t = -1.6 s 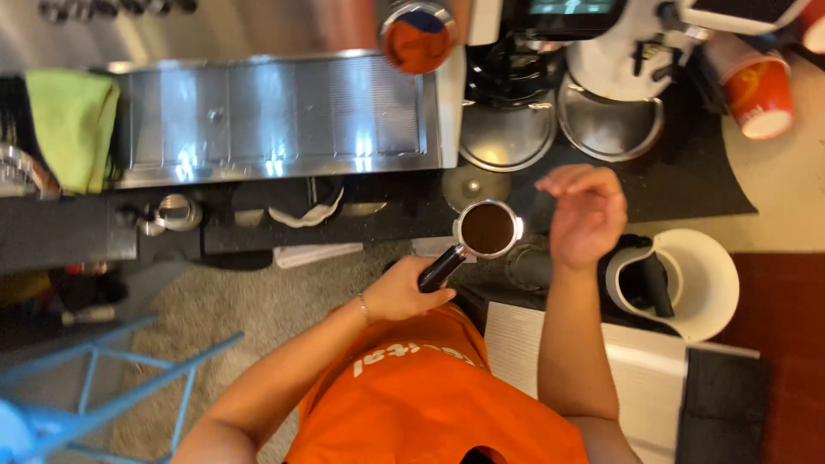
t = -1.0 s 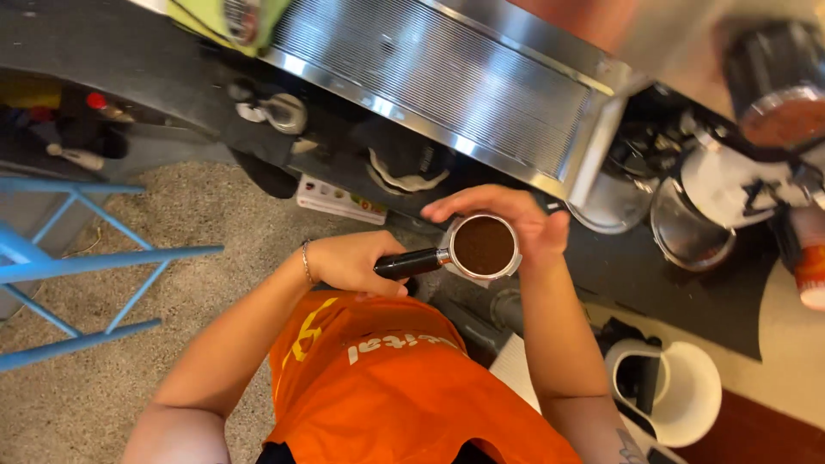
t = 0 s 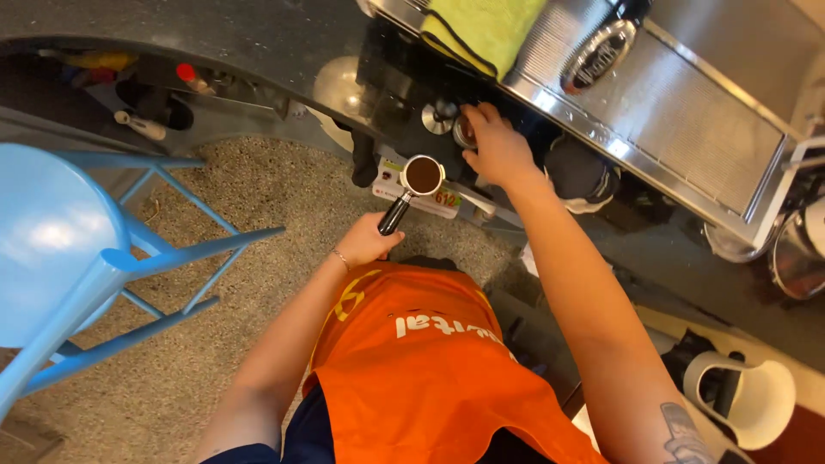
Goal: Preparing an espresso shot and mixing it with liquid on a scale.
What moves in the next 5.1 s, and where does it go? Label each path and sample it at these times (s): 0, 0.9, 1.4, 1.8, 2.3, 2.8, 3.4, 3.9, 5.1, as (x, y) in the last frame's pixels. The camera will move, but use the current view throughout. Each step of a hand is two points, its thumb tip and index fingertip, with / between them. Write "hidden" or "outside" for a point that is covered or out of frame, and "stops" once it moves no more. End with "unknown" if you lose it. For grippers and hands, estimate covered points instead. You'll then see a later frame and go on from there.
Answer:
round metal coffee distributor: (467, 130) (433, 176) (431, 181) (427, 176) (430, 176) (427, 174) (428, 182) (467, 151) (476, 148)
metal tamper with black handle: (440, 116) (440, 116) (440, 116) (440, 116) (440, 116) (440, 116) (440, 116) (440, 116) (437, 175)
left hand: (403, 236)/(389, 240) (406, 214)/(389, 235) (406, 218)/(387, 235) (401, 215)/(384, 230) (405, 215)/(383, 232) (401, 210)/(379, 228) (408, 215)/(395, 225) (403, 214)/(397, 231) (414, 209)/(400, 235)
right hand: (464, 155)/(465, 110) (433, 201)/(428, 155) (434, 202)/(423, 162) (447, 195)/(417, 167) (444, 198)/(423, 169) (441, 196)/(416, 161) (435, 199)/(426, 178) (465, 172)/(472, 135) (450, 192)/(447, 158)

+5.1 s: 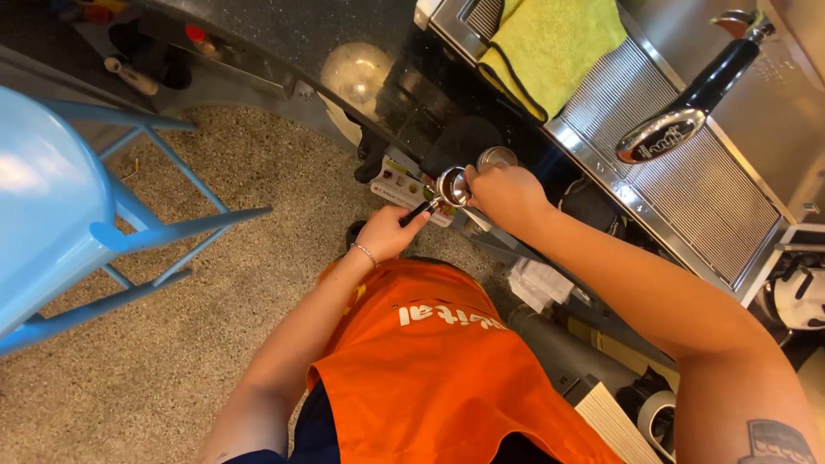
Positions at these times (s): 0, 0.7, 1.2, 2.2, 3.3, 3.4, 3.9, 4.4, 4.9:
black-handled portafilter with coffee grounds: (434, 204) (433, 206) (436, 207) (435, 207) (441, 204) (440, 202) (441, 202) (438, 212) (458, 257)
metal tamper with black handle: (458, 186) (455, 188) (458, 192) (457, 192) (471, 187) (470, 187) (481, 167) (460, 144) (463, 165)
left hand: (427, 217)/(407, 241) (429, 218)/(408, 236) (431, 220)/(410, 235) (432, 217)/(409, 229) (435, 216)/(413, 233) (435, 216)/(411, 235) (432, 220)/(418, 231) (437, 237)/(414, 254) (435, 273)/(414, 272)
right hand: (469, 206)/(472, 170) (466, 207)/(464, 174) (464, 210)/(469, 181) (465, 204)/(466, 185) (483, 207)/(481, 174) (484, 205)/(503, 182) (487, 184)/(490, 154) (453, 155)/(460, 122) (475, 277)/(472, 229)

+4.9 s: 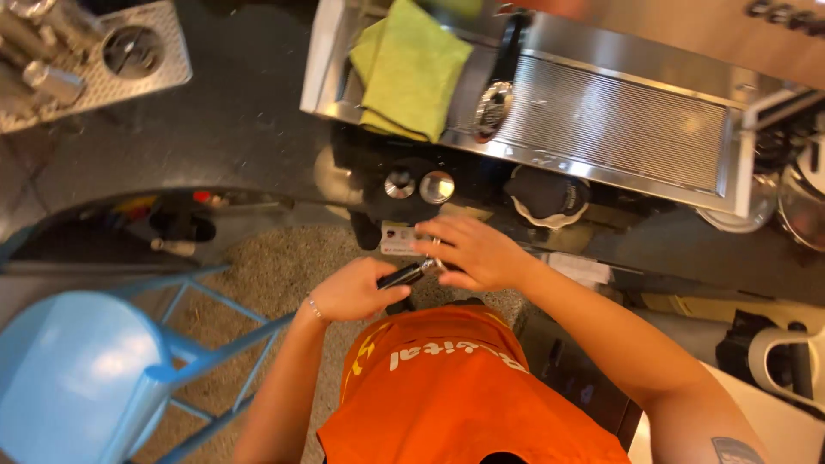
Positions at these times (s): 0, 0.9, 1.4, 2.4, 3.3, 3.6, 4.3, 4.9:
black-handled portafilter with coffee grounds: (420, 269) (503, 245) (506, 200) (607, 233) (632, 237) (640, 236) (745, 293) (673, 235)
green cleaning cloth: (410, 72) (410, 72) (410, 72) (410, 72) (411, 74) (416, 79) (670, 150) (443, 90)
left hand: (405, 291)/(390, 297) (478, 277)/(462, 284) (496, 230)/(497, 241) (607, 209)/(590, 150) (438, 142)/(413, 91) (449, 142)/(423, 104) (667, 217)/(691, 175) (443, 151)/(454, 112)
right hand: (439, 281)/(418, 243) (591, 250)/(601, 220) (581, 140)/(670, 42) (568, 254)/(551, 245) (597, 249)/(585, 247) (601, 254)/(589, 251) (691, 297)/(683, 289) (632, 249)/(625, 242)

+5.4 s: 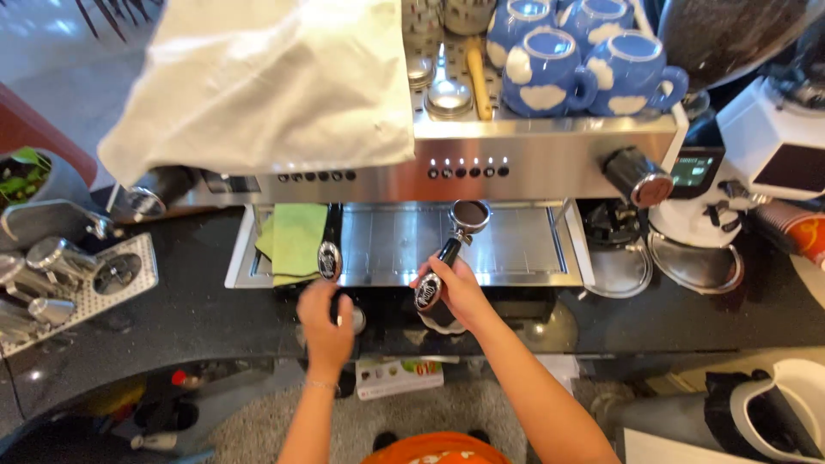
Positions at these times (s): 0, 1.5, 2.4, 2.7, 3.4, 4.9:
black-handled portafilter with coffee grounds: (455, 244) (470, 230) stops
blue mug with white clouds: (541, 75) (541, 75) (531, 77) (564, 39) (511, 244) (460, 220)
left hand: (346, 297)/(338, 283) (491, 280)/(452, 231) (471, 239)/(433, 185) (471, 248)/(442, 195) (454, 256)/(451, 239) (418, 222)/(418, 209)
right hand: (436, 258)/(432, 264) (460, 244)/(458, 235) (492, 99)/(546, 24) (518, 73)/outside (488, 261)/(527, 224) (465, 234)/(482, 203)

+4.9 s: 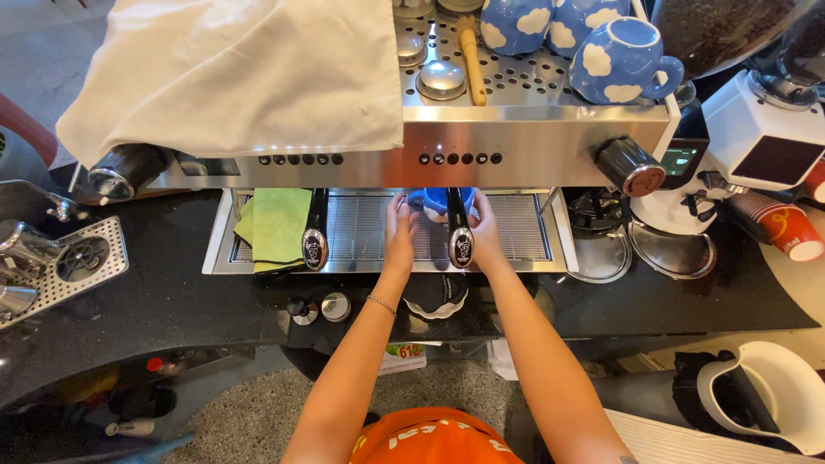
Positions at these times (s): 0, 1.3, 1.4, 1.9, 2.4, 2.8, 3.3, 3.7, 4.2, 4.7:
blue mug with white clouds: (443, 204) (441, 207) (441, 208) (441, 208) (441, 208) (442, 207) (443, 207) (440, 209) (426, 224) (426, 224)
left hand: (401, 205)/(401, 192) (402, 209)/(399, 196) (402, 210)/(399, 196) (402, 211)/(398, 198) (401, 211)/(398, 197) (398, 211)/(398, 196) (400, 213)/(397, 199) (401, 215)/(395, 201) (379, 234)/(367, 211) (384, 251)/(372, 236)
right hand: (448, 218)/(466, 188) (442, 222)/(463, 190) (442, 224)/(464, 191) (440, 228)/(460, 194) (441, 226)/(461, 192) (442, 227)/(461, 191) (431, 226)/(467, 196) (428, 231)/(457, 198) (445, 244)/(470, 217) (455, 259)/(470, 237)

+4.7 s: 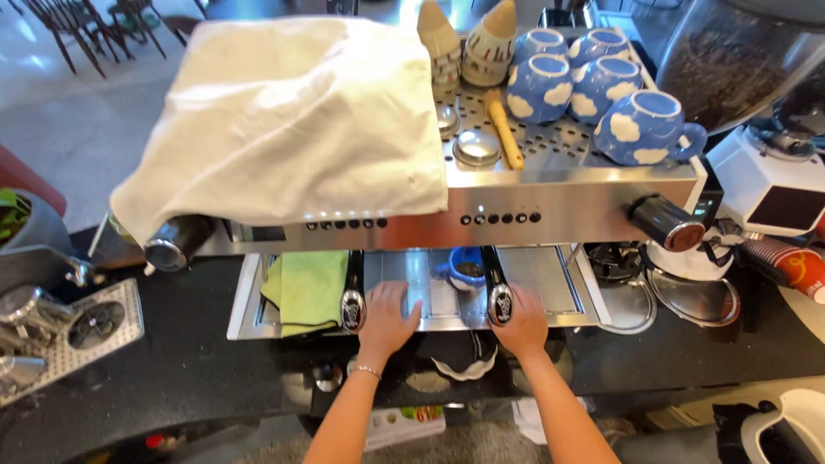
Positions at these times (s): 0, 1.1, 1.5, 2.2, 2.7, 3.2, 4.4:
left hand: (419, 304)/(406, 289) (416, 314)/(406, 306) stops
right hand: (490, 310)/(504, 287) (491, 324)/(501, 308) (492, 323)/(502, 313) (491, 324)/(501, 313) (496, 320)/(507, 319) stops

